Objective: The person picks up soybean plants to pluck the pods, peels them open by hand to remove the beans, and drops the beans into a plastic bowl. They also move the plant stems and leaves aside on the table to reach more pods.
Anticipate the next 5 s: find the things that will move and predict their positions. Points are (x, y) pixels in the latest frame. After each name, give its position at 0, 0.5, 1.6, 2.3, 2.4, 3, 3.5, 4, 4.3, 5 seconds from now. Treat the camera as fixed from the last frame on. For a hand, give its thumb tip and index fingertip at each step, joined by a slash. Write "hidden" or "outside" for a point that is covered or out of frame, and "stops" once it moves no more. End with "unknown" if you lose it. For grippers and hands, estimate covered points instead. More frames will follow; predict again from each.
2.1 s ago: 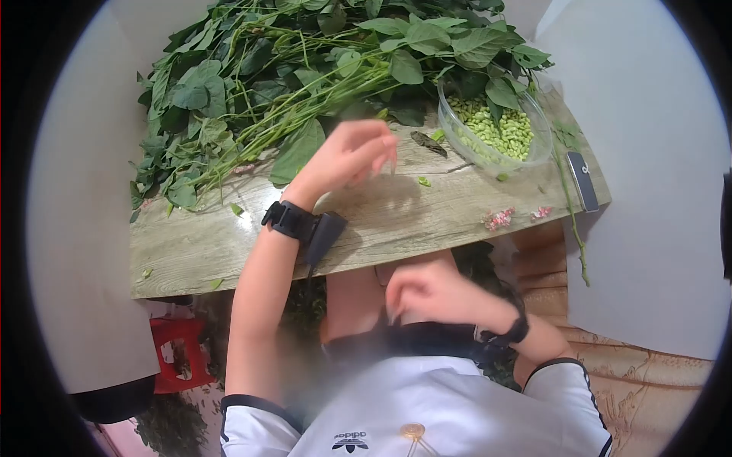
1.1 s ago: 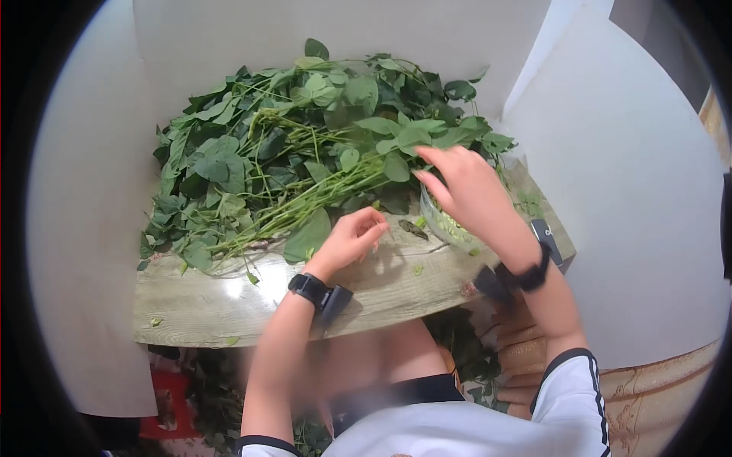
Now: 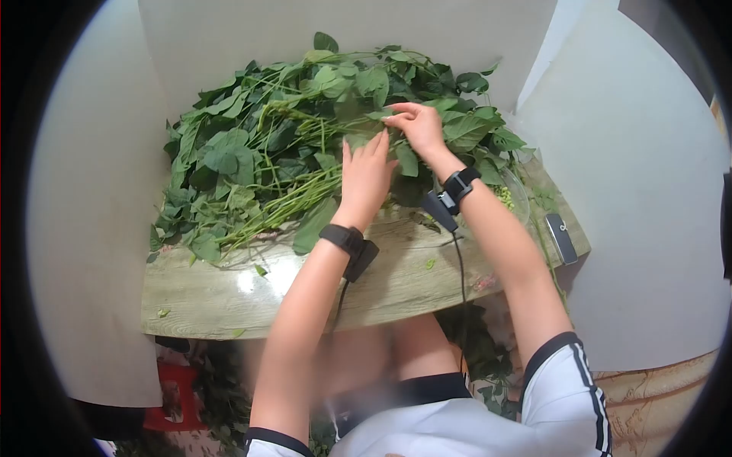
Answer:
bunch of leafy soybean stems: (341, 177) (364, 149) (346, 171) (328, 123) (334, 118) (345, 166) stops
green soybean pod: hidden hidden hidden (415, 130) (422, 133) (395, 165) (388, 189) (384, 196) (379, 196) (376, 198)
left hand: (389, 162)/(387, 131) (382, 137)/(395, 127) (390, 154)/(376, 143) (334, 124)/(328, 118) (343, 124)/(333, 113) (387, 176)/(399, 203) (373, 184)/(378, 216) (370, 192)/(386, 204) stops
right hand: (389, 119)/(389, 111) (416, 104)/(422, 97) (389, 115)/(386, 107) (421, 110)/(417, 102) (431, 113)/(426, 108) (399, 164)/(386, 160) (387, 200)/(386, 183) (385, 206)/(381, 187) stops

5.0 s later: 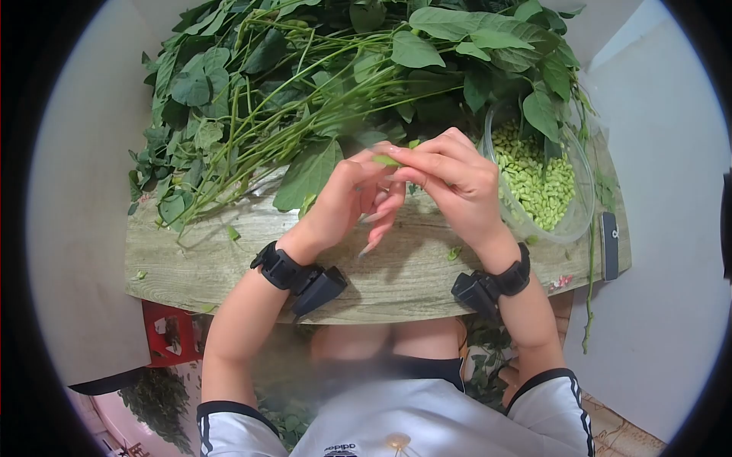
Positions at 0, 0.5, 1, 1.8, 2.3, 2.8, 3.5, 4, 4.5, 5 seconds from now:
green soybean pod: (388, 161) (386, 162) (385, 159) (401, 164) (405, 162) (414, 150) (419, 162) (423, 171) (405, 178) (397, 140)
left hand: (377, 156)/(407, 165) (373, 157)/(403, 173) (374, 161)/(403, 164) (394, 175)/(406, 182) (397, 162)/(401, 190) (408, 133)/(408, 136) (526, 142)/(565, 107) (408, 156)/(414, 175) (403, 176)/(405, 188) (391, 165)/(388, 157)
right hand: (401, 178)/(394, 149) (403, 178)/(392, 150) (402, 173)/(390, 145) (411, 150)/(394, 125) (407, 154)/(410, 107) (427, 142)/(444, 98) (422, 151)/(418, 127) (442, 136)/(453, 84) (410, 160)/(425, 94) (401, 160)/(389, 126)

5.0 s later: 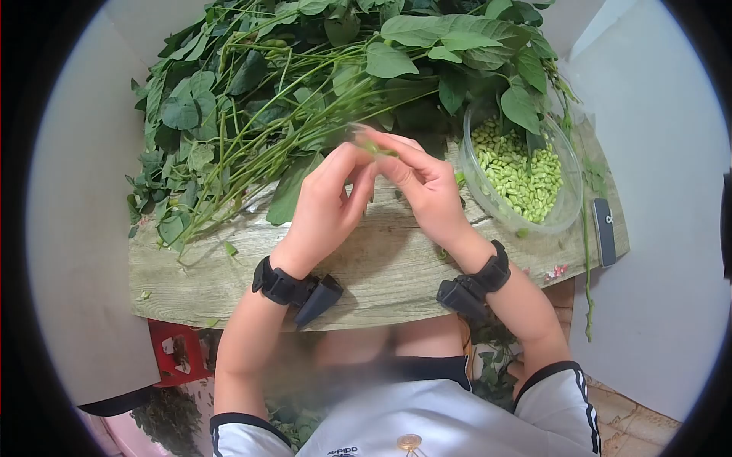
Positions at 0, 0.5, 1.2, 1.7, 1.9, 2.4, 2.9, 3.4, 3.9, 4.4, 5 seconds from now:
bunch of leafy soybean stems: (336, 110) (336, 110) (336, 110) (336, 110) (336, 110) (336, 110) (336, 110) (312, 126) (315, 126) (312, 124) (302, 118)
green soybean pod: (375, 149) (386, 141) (375, 154) (394, 164) (393, 186) (436, 277) hidden hidden hidden hidden hidden
left hand: (372, 173)/(368, 165) (358, 158)/(364, 173) (369, 169)/(383, 169) (372, 179)/(382, 179) (381, 181)/(383, 192) (423, 276)/(426, 275) (360, 170)/(376, 155) (326, 154)/(326, 142) (334, 157)/(333, 144) (326, 155)/(321, 123) (319, 150)/(309, 124)
right hand: (379, 167)/(366, 136) (413, 133)/(398, 131) (381, 167)/(373, 139) (463, 118)/(451, 104) (546, 117)/(542, 106) (446, 287)/(441, 250) (552, 343)/(559, 308) (389, 19)/(380, 6) (394, 46)/(390, 30) (446, 16)/(439, 7) (567, 36)/(560, 31)

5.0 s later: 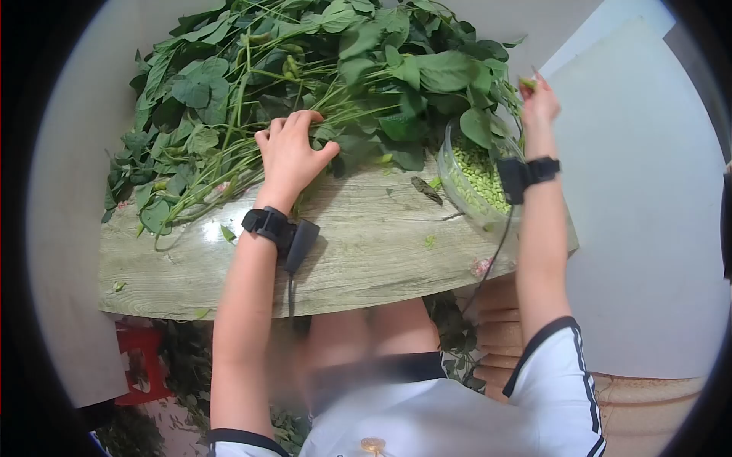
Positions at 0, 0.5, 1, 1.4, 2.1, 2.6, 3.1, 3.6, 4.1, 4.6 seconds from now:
bunch of leafy soybean stems: (315, 117) (354, 119) stops
green soybean pod: (527, 85) (429, 132) (423, 131) (399, 164) (384, 160) (381, 162) (383, 162) (382, 162) stops
left hand: (327, 147)/(319, 123) (370, 144)/(369, 134) (383, 154)/(386, 184) (380, 153)/(386, 190) (376, 158)/(383, 174) (375, 158)/(380, 175) (374, 164)/(377, 179) (373, 157)/(376, 180) (370, 162)/(379, 176) (372, 173)/(367, 172)
right hand: (530, 73)/(525, 68) (452, 101)/(432, 91) (411, 144)/(398, 120) (394, 175)/(392, 128) (393, 172)/(390, 151) (400, 173)/(390, 152) (397, 176)/(394, 162) (392, 174)/(394, 163) (392, 174)/(393, 165) (390, 177)/(385, 168)

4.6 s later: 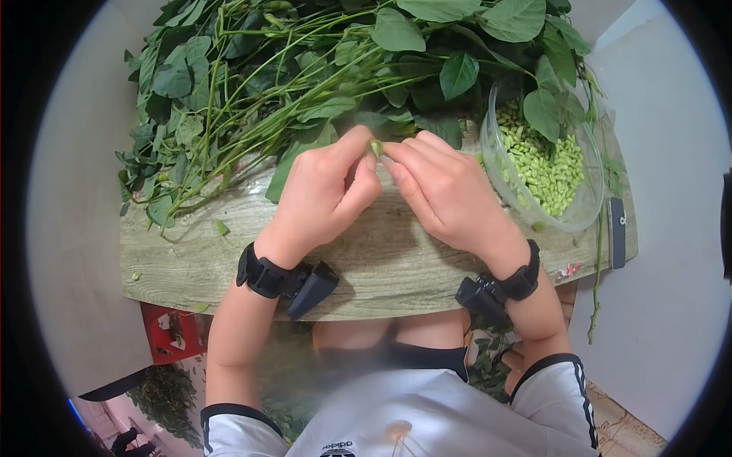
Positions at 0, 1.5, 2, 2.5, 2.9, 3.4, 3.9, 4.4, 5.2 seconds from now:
green soybean pod: (376, 150) (379, 158) (379, 148) (394, 161) (390, 156) (399, 139) (394, 149) hidden hidden
left hand: (370, 161)/(363, 159) (355, 140)/(355, 172) (348, 133)/(356, 138) (387, 160)/(389, 187) (369, 152)/(400, 177) (340, 79)/(386, 88) outside/(462, 25) (220, 81)/(252, 61) (287, 104)/(276, 89)
right hand: (392, 170)/(388, 154) (395, 182)/(372, 170) (405, 158)/(389, 147) (401, 156)/(404, 155) (414, 143)/(418, 143) (427, 126)/(433, 137) (422, 133)/(422, 155) (339, 345)/(295, 313) (339, 242)/(321, 243)

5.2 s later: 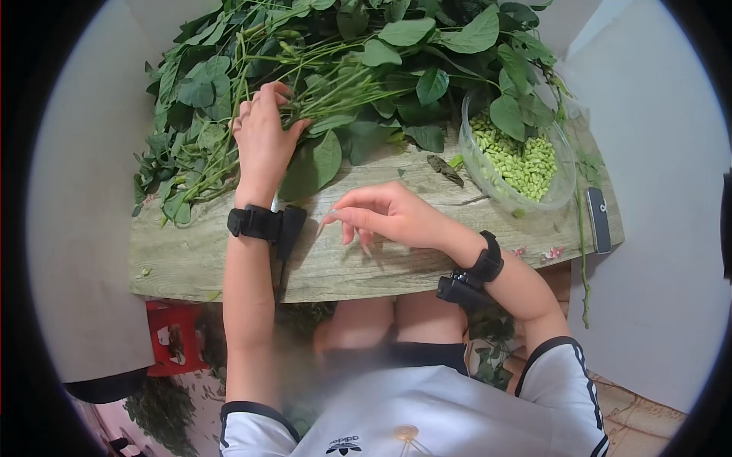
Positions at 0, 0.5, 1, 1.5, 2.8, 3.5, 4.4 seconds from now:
bunch of leafy soybean stems: (334, 91) (310, 53) (274, 40) (304, 57) (304, 61) (327, 77) (302, 94)
left hand: (299, 115)/(291, 102) (268, 94)/(258, 89) (227, 82)/(214, 83) (260, 88)/(248, 85) (261, 89)/(248, 88) (349, 126)/(356, 99) (262, 140)/(271, 127)
right hand: (344, 216)/(328, 221) (367, 163)/(352, 156) (378, 125)/(372, 106) (360, 145)/(353, 130) (370, 165)/(382, 136) (388, 117)/(387, 92) (329, 134)/(327, 124)

